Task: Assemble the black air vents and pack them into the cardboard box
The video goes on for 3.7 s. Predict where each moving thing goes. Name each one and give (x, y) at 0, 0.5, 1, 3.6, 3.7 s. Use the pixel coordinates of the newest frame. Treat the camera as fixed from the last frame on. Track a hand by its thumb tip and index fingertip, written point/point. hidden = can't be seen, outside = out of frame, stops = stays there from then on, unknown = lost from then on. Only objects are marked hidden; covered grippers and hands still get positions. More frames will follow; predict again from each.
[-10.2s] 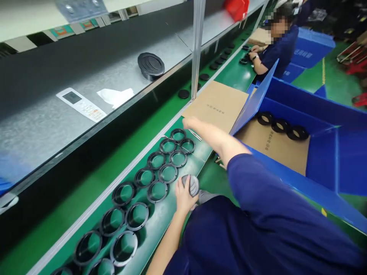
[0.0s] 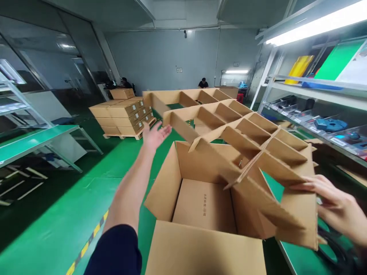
cardboard divider grid: (235, 141) (180, 170) (200, 194) (221, 204) (221, 204)
right hand: (303, 198)/(294, 191) (232, 207)/(229, 209) (239, 210)/(238, 215) outside outside

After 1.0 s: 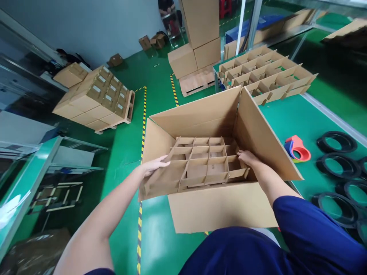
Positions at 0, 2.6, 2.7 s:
cardboard divider grid: (198, 162) (223, 161) (223, 161)
left hand: (171, 162)/(171, 157) outside (347, 267)/outside
right hand: (241, 159)/(241, 163) outside (351, 235)/(344, 234)

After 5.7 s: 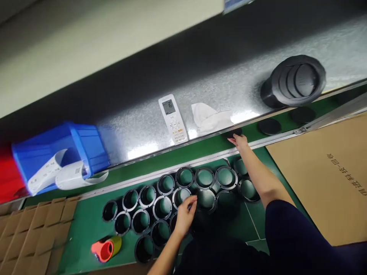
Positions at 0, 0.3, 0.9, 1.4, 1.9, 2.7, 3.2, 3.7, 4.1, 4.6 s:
black louvered vent cover: (234, 134) (193, 177) (188, 204) (186, 228) (189, 228) (222, 176) (246, 165) (250, 164) stops
black louvered vent cover: (269, 126) (269, 126) (269, 126) (269, 126) (269, 126) (269, 126) (269, 126) (257, 130) (192, 179) (189, 220)
left hand: (198, 202)/(197, 198) (178, 174)/(188, 166) (166, 202)/(183, 186) (170, 216)/(180, 201) (159, 223)/(182, 198) (194, 190)/(207, 184) (194, 190)/(202, 190) (193, 195)/(196, 193) (181, 177)/(186, 168) (168, 199)/(190, 193)
right hand: (231, 132)/(234, 134) (201, 182)/(200, 180) (195, 199)/(192, 189) (196, 222)/(189, 215) (197, 213)/(188, 211) (217, 192)/(220, 166) (238, 161)/(245, 148) (261, 126)/(265, 128) (200, 184)/(203, 184) (192, 210)/(186, 206)

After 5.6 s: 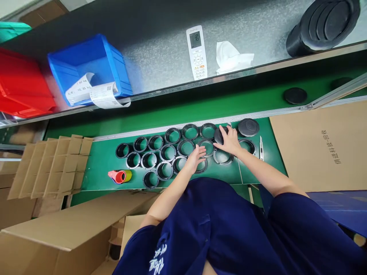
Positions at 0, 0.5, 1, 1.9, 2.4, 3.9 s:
black louvered vent cover: (222, 135) (231, 127) (229, 132) stops
black louvered vent cover: (295, 95) (295, 95) (289, 98) (189, 148) (193, 154) (213, 131)
left hand: (197, 144)/(205, 147) (198, 147)/(201, 151) (189, 153)/(189, 154) (172, 138)/(188, 135) (174, 148)/(188, 141) (201, 156)/(200, 145)
right hand: (213, 145)/(219, 127) (218, 129)/(224, 118) (293, 77)/(282, 85) (194, 140)/(190, 139) (192, 146)/(187, 152) (201, 127)/(205, 116)

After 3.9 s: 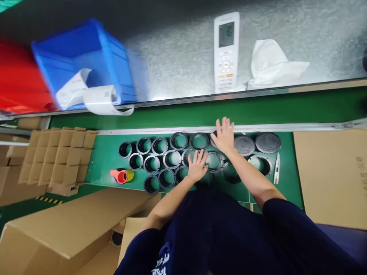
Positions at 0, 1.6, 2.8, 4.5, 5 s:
black louvered vent cover: (268, 142) (268, 142) (268, 142) (268, 142) (237, 138)
black louvered vent cover: (244, 145) (160, 217) (132, 207) (91, 263) (91, 263)
black louvered vent cover: (221, 140) (144, 237) (124, 225) hidden outside
black vent base ring: (267, 147) (267, 147) (267, 147) (267, 147) (236, 143)
black vent base ring: (243, 150) (159, 227) hidden hidden hidden
left hand: (206, 168)/(206, 155) (158, 235)/(135, 229) (125, 217)/(122, 216) unknown
right hand: (209, 136)/(214, 124) (171, 215)/(147, 206) (135, 207)/(131, 202) (128, 261)/(130, 257) (237, 146)/(247, 144)

